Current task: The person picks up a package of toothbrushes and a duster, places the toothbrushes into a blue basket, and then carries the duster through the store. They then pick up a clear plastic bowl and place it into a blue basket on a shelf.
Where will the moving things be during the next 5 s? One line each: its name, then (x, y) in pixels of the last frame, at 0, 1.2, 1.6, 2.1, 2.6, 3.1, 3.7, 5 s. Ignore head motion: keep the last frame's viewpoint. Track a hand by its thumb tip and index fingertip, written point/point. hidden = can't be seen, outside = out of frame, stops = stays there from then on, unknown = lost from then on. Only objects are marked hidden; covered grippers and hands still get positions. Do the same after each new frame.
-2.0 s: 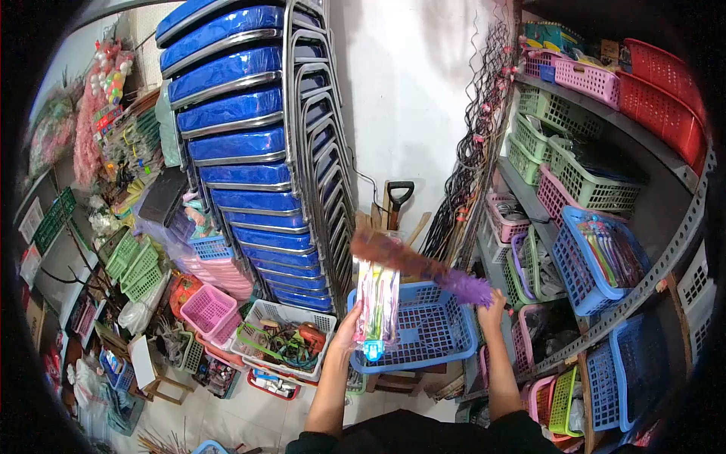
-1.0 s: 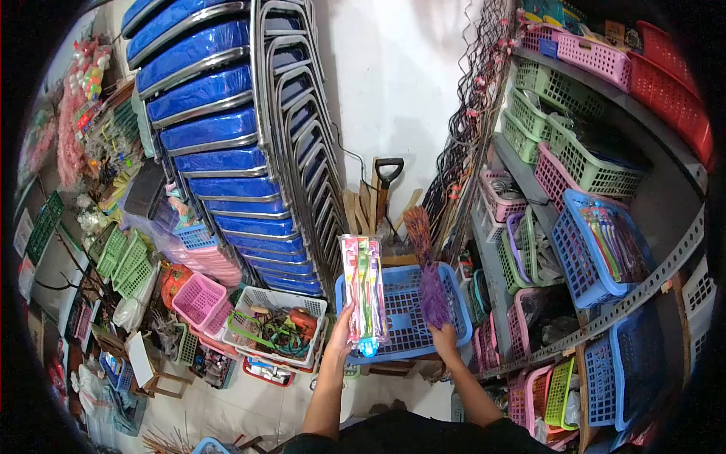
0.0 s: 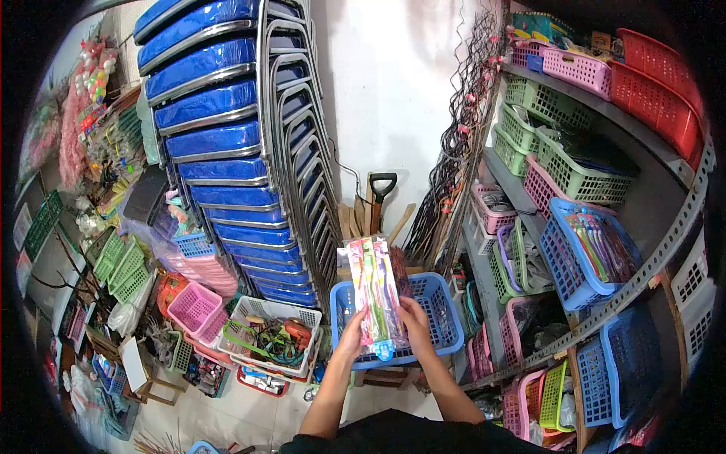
bundle of packaged toothbrushes: (374, 295) (365, 318) (359, 319) (355, 311) (352, 308) (349, 306) (346, 304) (346, 322)
purple and brown duster: (404, 288) (404, 288) (408, 300) (409, 291) (404, 273) (400, 282) (396, 301) (381, 297)
left hand: (363, 308)/(375, 306) (358, 318)/(370, 316) (353, 321)/(364, 318) (336, 311)/(357, 308) (329, 300)/(355, 302) (329, 300)/(352, 300) (325, 304)/(341, 302) (331, 321)/(352, 321)
right hand: (397, 308)/(398, 298) (403, 331)/(402, 324) (409, 340)/(420, 327) (431, 329)/(432, 322) (450, 300)/(450, 297) (449, 298)/(452, 292) (449, 305)/(446, 300) (396, 337)/(401, 334)

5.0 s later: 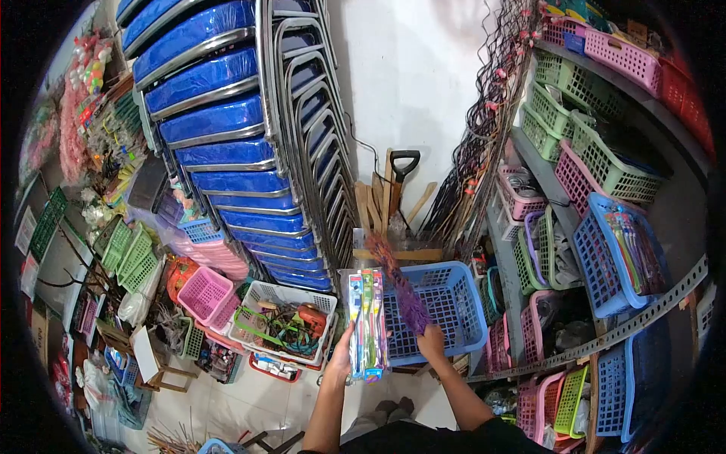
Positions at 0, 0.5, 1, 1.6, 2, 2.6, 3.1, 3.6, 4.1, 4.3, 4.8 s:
bundle of packaged toothbrushes: (366, 322) (374, 318) (470, 317) (601, 352) (650, 370) (652, 374) (662, 354) (667, 269) (641, 253) (640, 254) (665, 257)
blue basket of toothbrushes: (623, 253) (623, 253) (623, 253) (623, 253) (623, 253) (625, 258) (605, 262) (584, 261) (586, 261) stops
left hand: (350, 322)/(373, 321) (356, 317)/(379, 316) (430, 307)/(451, 307) (551, 330)/(559, 318) (612, 316)/(627, 285) (618, 307)/(629, 288) (589, 315)/(583, 303) (557, 324)/(543, 315) (557, 321)/(543, 314) (560, 320)/(547, 312) (568, 315)/(556, 310)
right hand: (418, 332)/(423, 329) (415, 338)/(434, 317) (441, 344)/(473, 304) (548, 369)/(579, 338) (611, 392)/(614, 361) (619, 401)/(617, 367) (632, 382)/(635, 349) (644, 282)/(655, 259) (623, 265)/(629, 249) (618, 269)/(625, 253) (610, 265)/(615, 244)

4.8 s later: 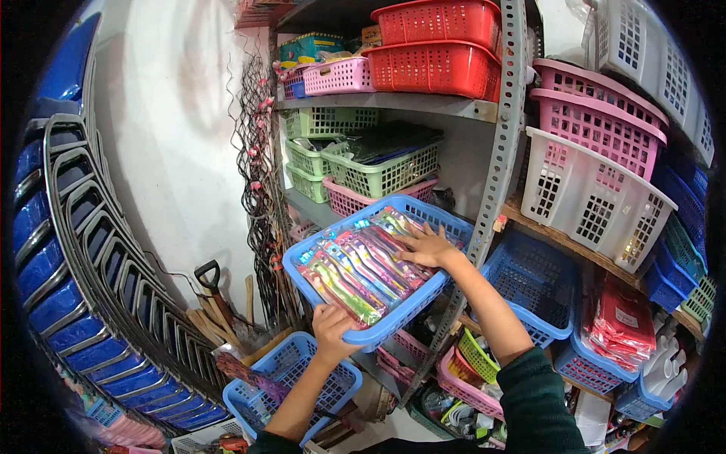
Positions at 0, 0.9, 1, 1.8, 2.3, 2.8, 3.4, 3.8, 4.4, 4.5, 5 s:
purple and brown duster: (262, 382) (262, 382) (262, 382) (262, 382) (262, 382) (263, 382) (222, 370) (214, 424) outside outside hidden
blue basket of toothbrushes: (374, 269) (396, 245) (402, 241) (432, 224) (420, 234) (420, 234) (420, 234) (420, 234) hidden hidden hidden
left hand: (370, 326)/(353, 331) (404, 288)/(397, 286) (410, 285)/(403, 280) (431, 262)/(433, 247) (385, 329)/(382, 314) (287, 406)/(279, 398) (246, 414)/(235, 410) outside outside unknown
right hand: (394, 257)/(395, 236) (400, 282)/(405, 281) (406, 277)/(411, 277) (440, 250)/(442, 249) (386, 323)/(392, 305) (304, 405)/(304, 385) (277, 392)/(280, 378) (277, 426)/(277, 412) outside outside unknown

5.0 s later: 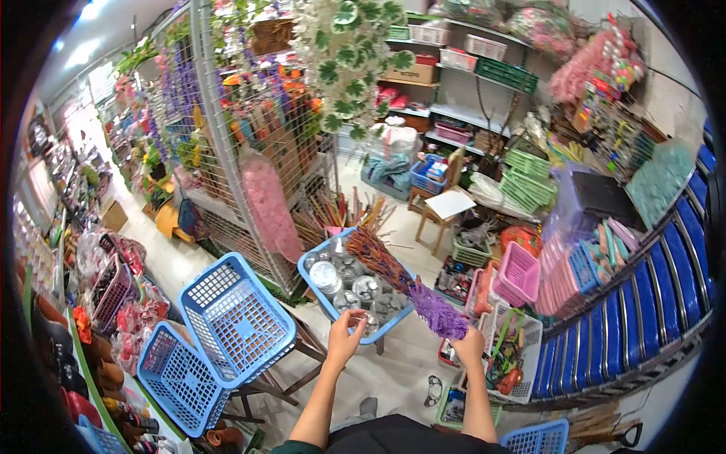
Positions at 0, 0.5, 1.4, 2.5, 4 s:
purple and brown duster: (413, 288) (379, 260) (399, 250) (388, 243) (276, 323)
small clear bowl: hidden hidden (366, 284) (324, 263) (221, 379)
left hand: (365, 321)/(361, 313) (347, 297)/(343, 294) (370, 293)/(360, 279) (311, 271)/(317, 265) (216, 390)/(201, 368)
right hand: (449, 334)/(458, 327) (424, 275)/(428, 269) (441, 262)/(442, 254) (432, 267)/(436, 260) (355, 316)/(350, 307)

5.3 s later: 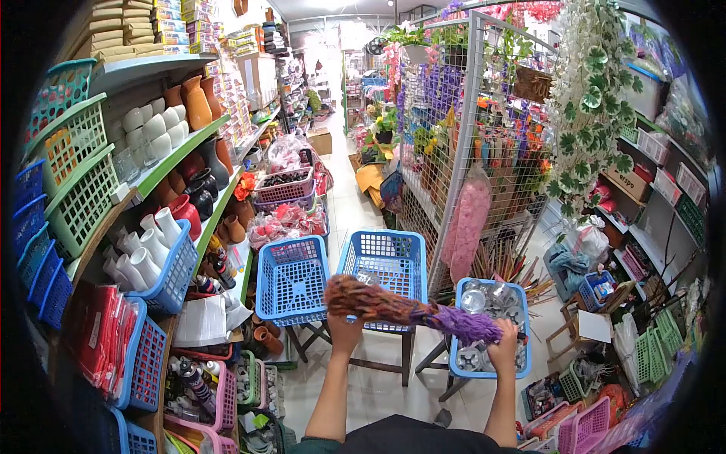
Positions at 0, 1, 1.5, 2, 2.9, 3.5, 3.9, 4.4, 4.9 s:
purple and brown duster: (422, 314) (415, 295) (406, 304) (402, 325) (409, 312) (401, 320) (395, 311) (377, 330) (390, 288)
small clear bowl: (361, 289) (369, 311) (342, 304) (346, 292) (348, 288) (342, 290) (345, 283) (340, 294) (352, 301)
left hand: (364, 309)/(351, 291) (364, 310)/(357, 295) (318, 296)/(332, 284) (339, 307)/(339, 295) (339, 304)/(352, 289) (331, 298)/(346, 285) (329, 299)/(344, 288) (324, 306)/(334, 295) (344, 303)/(340, 285)
right hand: (486, 336)/(486, 327) (476, 329)/(475, 321) (470, 329)/(469, 321) (462, 329)/(464, 323) (462, 328)/(465, 324) (453, 338)/(453, 332) (445, 336)/(445, 330) (432, 342)/(432, 337) (435, 331)/(433, 325)

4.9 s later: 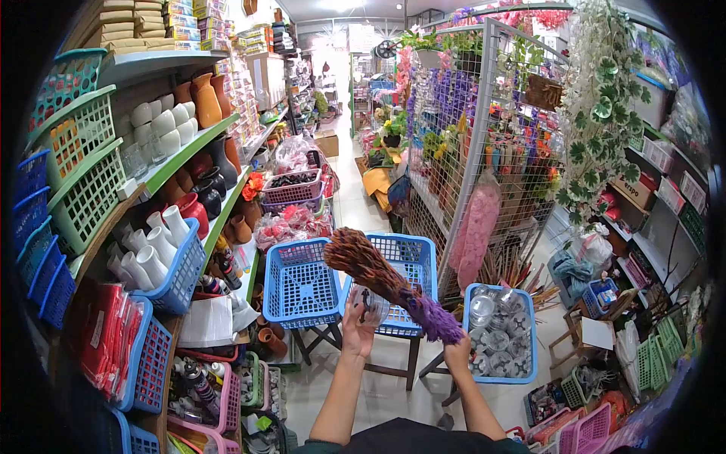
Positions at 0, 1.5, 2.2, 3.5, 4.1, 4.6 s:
purple and brown duster: (404, 293) (422, 314) (424, 305) (390, 279) (414, 276) (414, 276)
small clear bowl: (368, 305) (333, 302) (343, 312) (375, 316) (385, 307) (340, 342)
left hand: (360, 307)/(355, 289) (306, 302)/(339, 288) (313, 302)/(346, 293) (347, 308)/(377, 305) (356, 303)/(385, 299) (313, 348)/(331, 335)
right hand: (447, 336)/(446, 330) (492, 315)/(497, 308) (496, 307)/(501, 298) (394, 316)/(398, 310) (394, 295)/(385, 279) (347, 370)/(332, 318)

